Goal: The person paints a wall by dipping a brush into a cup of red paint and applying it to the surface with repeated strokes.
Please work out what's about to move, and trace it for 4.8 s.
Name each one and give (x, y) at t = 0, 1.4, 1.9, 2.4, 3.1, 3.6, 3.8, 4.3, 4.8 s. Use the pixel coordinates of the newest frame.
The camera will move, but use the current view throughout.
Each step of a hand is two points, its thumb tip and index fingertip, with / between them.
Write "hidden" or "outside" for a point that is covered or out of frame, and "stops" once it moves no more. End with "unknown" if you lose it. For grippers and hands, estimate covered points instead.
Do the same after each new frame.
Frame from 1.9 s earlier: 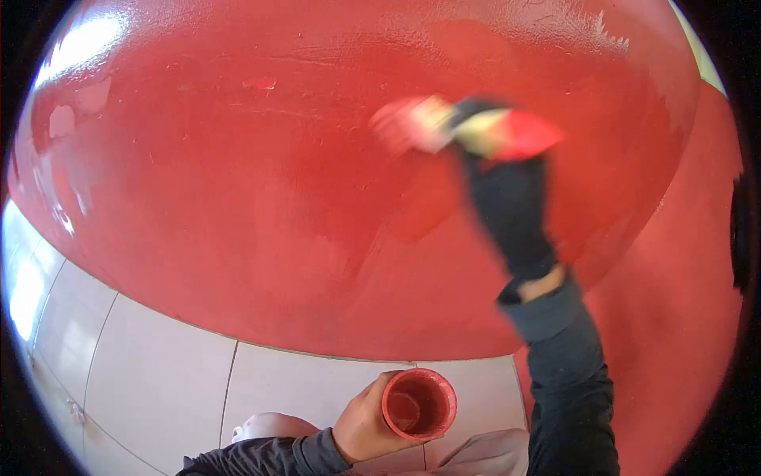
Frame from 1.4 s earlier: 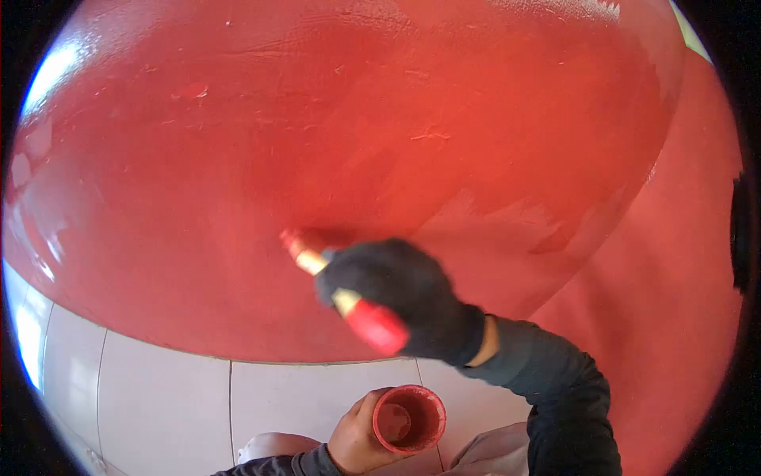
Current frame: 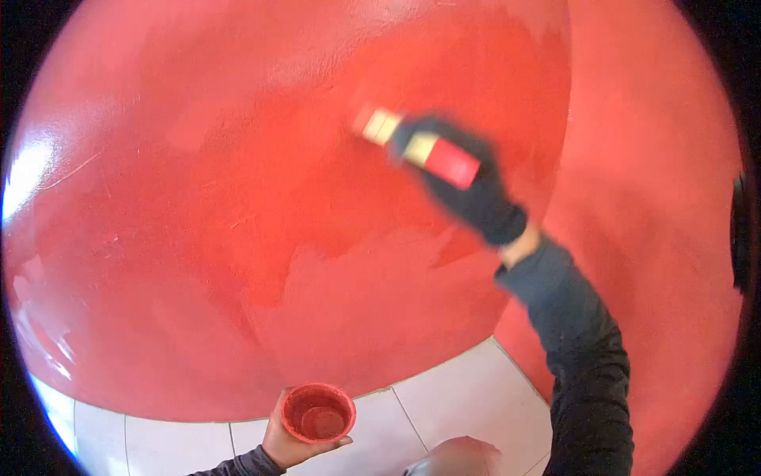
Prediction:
red paint cup: (319, 414) (256, 458) (255, 457) (264, 458) (261, 457) (254, 450) stops
paintbrush with yellow and red handle: (402, 138) (216, 240) (253, 315) (346, 271) (374, 247) (371, 256) (354, 329) (460, 226) (348, 359)
left hand: (348, 445)/(318, 394) outside/(255, 436) outside/(252, 433) outside/(261, 433) outside/(256, 429) outside/(249, 423) outside/(245, 423) outside/(246, 421) (269, 473)/(249, 423)
right hand: (408, 158)/(404, 152) (221, 248)/(215, 238) (259, 328)/(257, 328) (352, 286)/(347, 279) (338, 298)/(341, 299) (348, 298)/(348, 293) (353, 339)/(355, 328) (439, 287)/(437, 282) (354, 364)/(351, 361)

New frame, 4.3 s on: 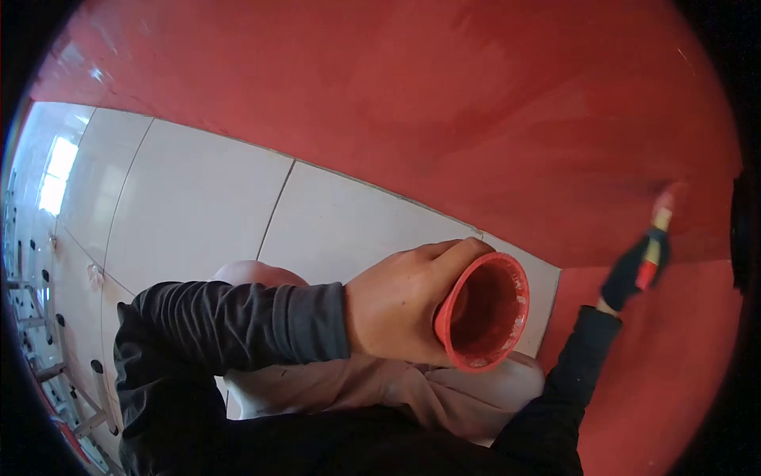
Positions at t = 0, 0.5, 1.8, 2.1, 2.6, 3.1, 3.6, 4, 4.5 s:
red paint cup: (483, 312) (494, 315) (485, 238) (482, 237) (483, 225) (469, 203) (474, 189) (480, 200) (487, 214)
paintbrush with yellow and red handle: (659, 228) (536, 224) (549, 219) (536, 217) (578, 197) (549, 183) (607, 147) hidden hidden
left hand: (471, 362)/(498, 263) (486, 361)/(503, 269) (494, 293)/(497, 188) (486, 300)/(496, 187) (502, 280)/(499, 179) (490, 267)/(473, 166) (494, 254)/(471, 150) unknown
right hand: (606, 233)/(609, 229) (538, 233)/(537, 227) (554, 214)/(558, 196) (541, 215)/(541, 198) (606, 173)/(598, 162) (582, 167)/(558, 166) (636, 152)/(614, 138) unknown

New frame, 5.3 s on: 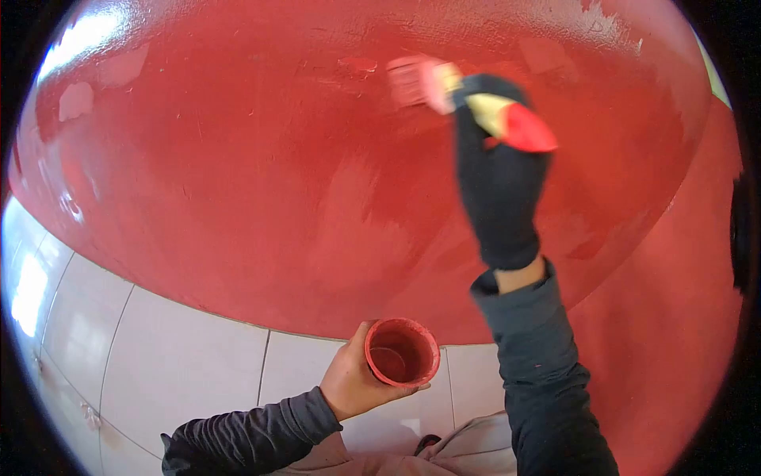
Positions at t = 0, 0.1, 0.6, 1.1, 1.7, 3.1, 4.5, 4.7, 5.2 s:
red paint cup: (402, 353) (400, 352) (403, 350) (400, 349) (400, 353) (400, 376) (391, 350) (373, 331) (385, 339)
paintbrush with yellow and red handle: (457, 93) (501, 88) (429, 129) (490, 140) (456, 191) (560, 95) (298, 214) (345, 214) (427, 310)
left hand: (423, 389)/(396, 329) (422, 386)/(393, 327) (425, 388)/(399, 327) (420, 385)/(398, 328) (423, 386)/(399, 330) (414, 412)/(397, 346) (408, 385)/(383, 323) (393, 367)/(364, 308) (412, 368)/(379, 313)
right hand: (459, 105)/(465, 95) (492, 99)/(499, 88) (429, 152)/(423, 135) (490, 160)/(487, 143) (461, 216)/(452, 203) (557, 112)/(565, 95) (317, 234)/(305, 223) (344, 218)/(347, 205) (435, 294)/(433, 283)

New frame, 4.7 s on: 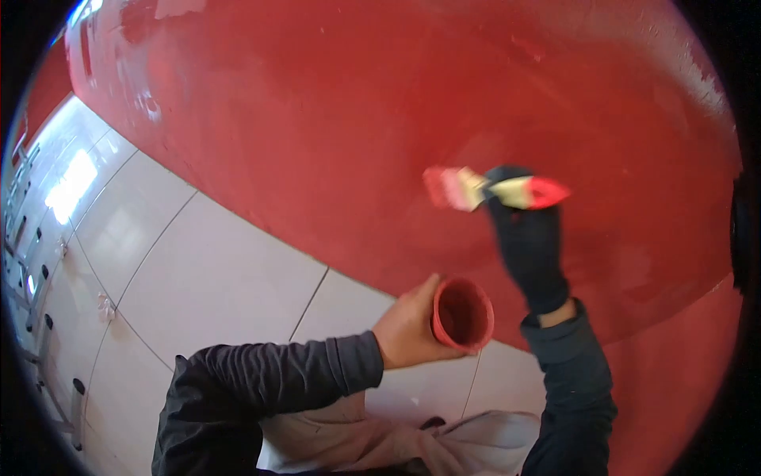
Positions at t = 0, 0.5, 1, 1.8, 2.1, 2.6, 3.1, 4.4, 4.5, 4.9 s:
red paint cup: (461, 315) (465, 325) (465, 327) (464, 316) (470, 305) (512, 312) (478, 318) (296, 164) (294, 161) (266, 133)
paintbrush with yellow and red handle: (485, 190) (522, 313) (497, 313) (519, 291) (529, 289) (566, 296) (540, 297) (433, 141) (427, 139) (435, 33)
left hand: (466, 357)/(460, 289) (476, 362)/(469, 298) (475, 367)/(471, 295) (475, 356)/(470, 285) (485, 343)/(474, 278) (527, 342)/(514, 282) (496, 358)/(482, 286) (304, 220)/(332, 132) (302, 216)/(328, 131) (272, 176)/(299, 103)
right hand: (485, 195)/(489, 182) (536, 301)/(538, 289) (498, 310)/(499, 303) (536, 274)/(528, 279) (552, 273)/(537, 278) (585, 283)/(570, 285) (570, 283)/(553, 284) (481, 122)/(454, 127) (474, 119)/(448, 125) (484, 11)/(466, 19)

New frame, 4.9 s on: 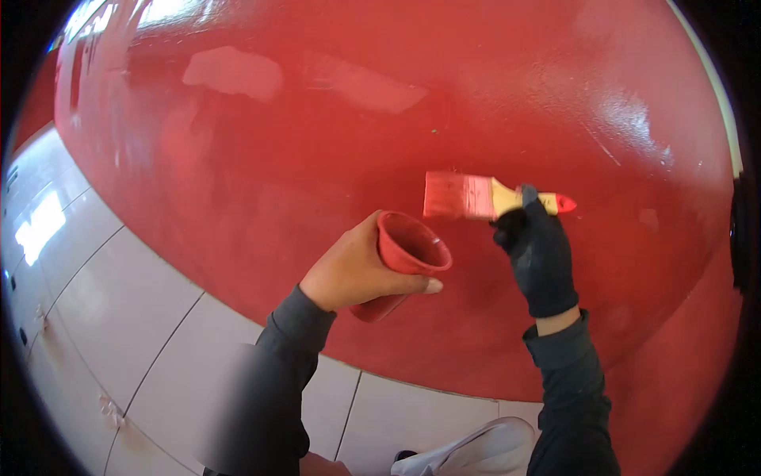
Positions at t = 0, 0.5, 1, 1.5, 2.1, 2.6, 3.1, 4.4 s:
red paint cup: (404, 256) (412, 270) (438, 318) (453, 336) (459, 341) (461, 337) (461, 339) (452, 341)
paintbrush with yellow and red handle: (503, 199) (590, 11) outside (463, 15) (497, 34) (446, 94) (439, 144) (518, 11)
left hand: (438, 288)/(415, 233) (436, 303)/(418, 247) (456, 356)/(449, 297) (467, 378)/(464, 317) (465, 381)/(468, 323) (472, 376)/(471, 320) (473, 374)/(468, 323) (462, 378)/(463, 327)
right hand: (534, 193)/(518, 190) (593, 6)/(589, 3) outside (454, 19)/(463, 22) (497, 33)/(494, 36) (443, 98)/(442, 88) (451, 153)/(442, 139) (516, 8)/(514, 19)

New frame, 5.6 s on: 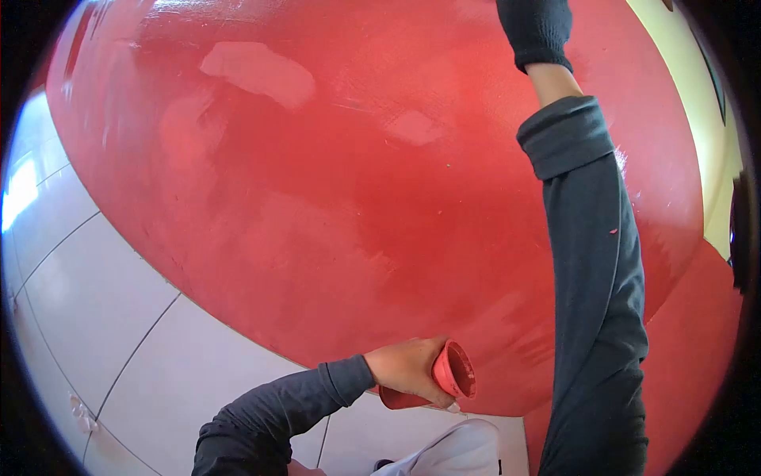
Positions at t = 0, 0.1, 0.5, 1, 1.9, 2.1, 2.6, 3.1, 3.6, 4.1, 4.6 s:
red paint cup: (445, 375) (445, 375) (443, 373) (442, 375) (448, 377) (446, 374) (437, 367) (422, 342) (432, 360) (433, 371) (429, 372)
paintbrush with yellow and red handle: hidden hidden hidden hidden (279, 190) (316, 190) (422, 194) (490, 320) (487, 336) (463, 354) (456, 358)
left hand: (453, 410)/(454, 364) (453, 411)/(454, 365) (449, 409)/(452, 364) (448, 412)/(452, 368) (452, 409)/(455, 369) (451, 410)/(450, 367) (444, 400)/(441, 360) (435, 373)/(420, 335) (440, 394)/(434, 339) (429, 412)/(437, 347) (426, 416)/(433, 346)
right hand: outside outside/(459, 0) outside outside (291, 187)/(292, 177) (404, 32)/(404, 28) (426, 188)/(422, 190) (510, 312)/(505, 305) (501, 325)/(500, 318) (463, 352)/(465, 345) (455, 354)/(457, 347)

